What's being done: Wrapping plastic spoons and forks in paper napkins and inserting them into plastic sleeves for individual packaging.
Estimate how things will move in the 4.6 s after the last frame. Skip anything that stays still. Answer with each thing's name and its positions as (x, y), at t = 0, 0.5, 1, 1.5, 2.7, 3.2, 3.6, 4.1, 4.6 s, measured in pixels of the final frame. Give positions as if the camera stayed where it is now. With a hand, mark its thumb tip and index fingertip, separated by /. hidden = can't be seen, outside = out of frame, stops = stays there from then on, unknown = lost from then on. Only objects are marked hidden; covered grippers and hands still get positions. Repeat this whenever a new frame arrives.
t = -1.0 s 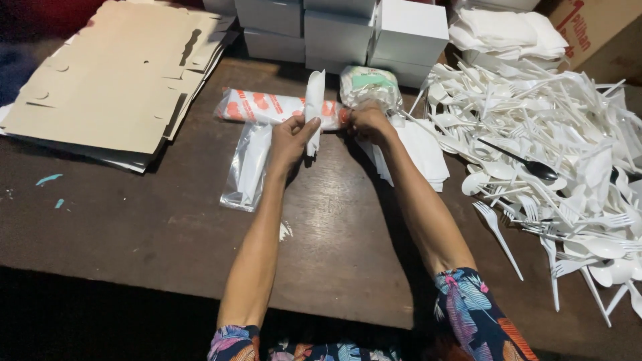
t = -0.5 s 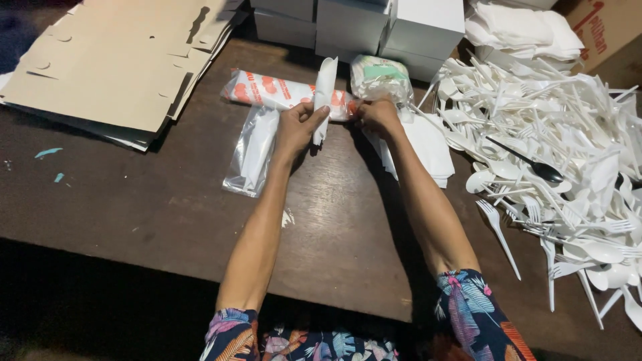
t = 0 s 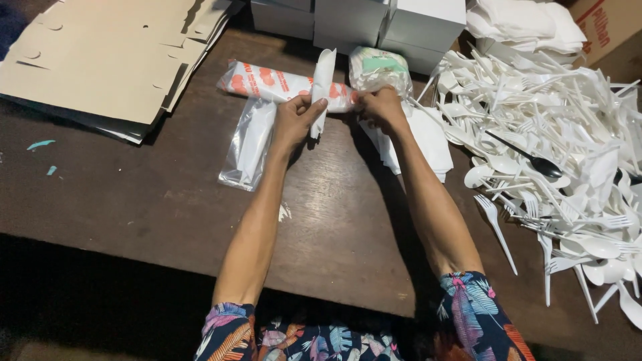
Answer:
napkin-wrapped plastic cutlery: (321, 92) (322, 94) (323, 92) (322, 92) (330, 89) (353, 103) (384, 133) (415, 157) (420, 163)
empty clear plastic sleeve: hidden hidden hidden (367, 105) (419, 174) (374, 189) (354, 199) (360, 205) (362, 206)
left hand: (328, 103)/(323, 103) (328, 103)/(322, 104) (327, 102)/(322, 104) (327, 101)/(323, 102) (333, 102)/(330, 101) (356, 110)/(355, 107) (378, 147)/(375, 143) (402, 172)/(398, 155) (404, 176)/(401, 157)
right hand: (358, 97)/(358, 106) (354, 100)/(356, 100) (371, 103)/(370, 102) (380, 106)/(379, 110) (460, 188)/(463, 189) (420, 181)/(413, 181) (395, 184)/(404, 169) (408, 164)/(404, 166) (413, 160)/(412, 168)

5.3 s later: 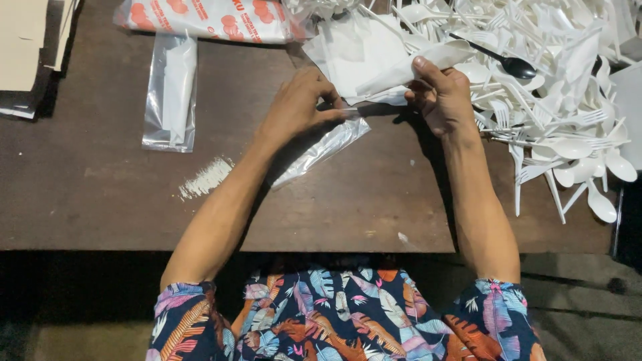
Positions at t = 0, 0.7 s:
left hand: (347, 116)/(337, 110) (349, 113)/(340, 89)
right hand: (415, 60)/(417, 67) (424, 57)/(431, 64)

